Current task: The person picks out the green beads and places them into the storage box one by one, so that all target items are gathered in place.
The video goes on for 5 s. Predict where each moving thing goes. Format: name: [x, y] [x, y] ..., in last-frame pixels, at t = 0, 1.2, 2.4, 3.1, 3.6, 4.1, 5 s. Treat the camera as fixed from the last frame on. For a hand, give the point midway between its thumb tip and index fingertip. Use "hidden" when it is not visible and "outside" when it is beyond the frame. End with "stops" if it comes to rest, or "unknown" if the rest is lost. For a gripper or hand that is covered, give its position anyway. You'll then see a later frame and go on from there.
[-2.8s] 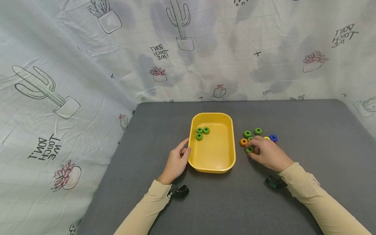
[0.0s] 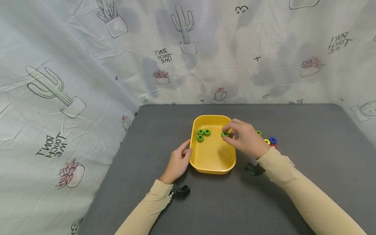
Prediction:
green ring bead: [225, 135] [208, 132] [207, 137] stops
right hand: [222, 138] [204, 133] [203, 139] [202, 137] [207, 134] [219, 132] [243, 136]

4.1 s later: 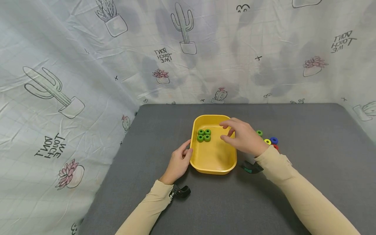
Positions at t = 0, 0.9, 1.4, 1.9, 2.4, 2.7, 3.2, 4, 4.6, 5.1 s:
green ring bead: [252, 142] [252, 142] [252, 142] [253, 143] [253, 146] [253, 148] [252, 149] [251, 150] [249, 145] [245, 143]
right hand: [219, 133] [244, 136] [248, 143] [247, 144] [246, 148] [247, 151] [249, 152] [248, 151] [247, 147] [243, 145]

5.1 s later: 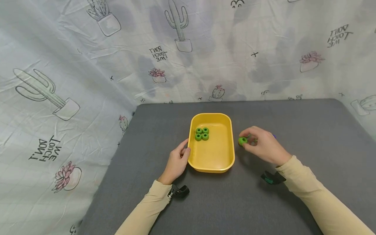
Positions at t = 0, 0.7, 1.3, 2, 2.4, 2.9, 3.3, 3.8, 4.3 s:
green ring bead: [243, 141] [230, 132] [218, 128] [205, 128] [199, 133] [197, 139] stops
right hand: [240, 143] [228, 133] [216, 130] [202, 130] [196, 135] [194, 142] [194, 142] [194, 141] [200, 133]

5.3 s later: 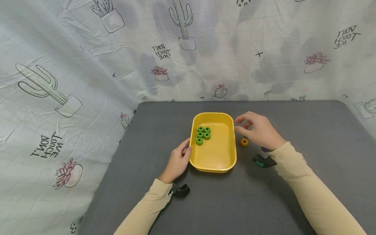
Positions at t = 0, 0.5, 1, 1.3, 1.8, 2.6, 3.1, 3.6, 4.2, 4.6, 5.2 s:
green ring bead: [259, 139] [259, 139] [259, 139] [259, 139] [260, 139] [256, 141] [254, 142] [253, 141] [248, 137] [235, 135] [219, 131]
right hand: [234, 126] [248, 130] [253, 138] [253, 139] [254, 140] [252, 143] [251, 145] [250, 143] [246, 139] [232, 138] [215, 134]

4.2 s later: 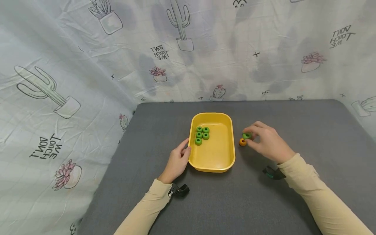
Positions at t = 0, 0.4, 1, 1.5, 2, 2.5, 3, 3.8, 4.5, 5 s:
green ring bead: [246, 136] [233, 135] [217, 131] [208, 128] [206, 133] [204, 140] stops
right hand: [244, 139] [231, 137] [214, 134] [203, 131] [202, 135] [201, 142] [201, 142] [205, 135] [226, 130] [241, 126]

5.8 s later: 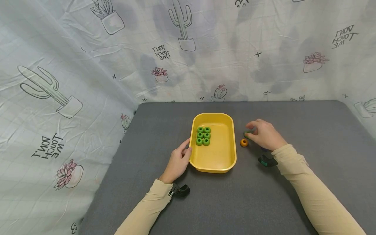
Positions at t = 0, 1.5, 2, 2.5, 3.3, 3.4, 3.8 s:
green ring bead: [247, 134] [248, 131] [244, 127] [233, 131] [211, 136] [210, 137] [207, 137]
right hand: [245, 132] [245, 132] [241, 128] [229, 133] [208, 140] [207, 140] [204, 140]

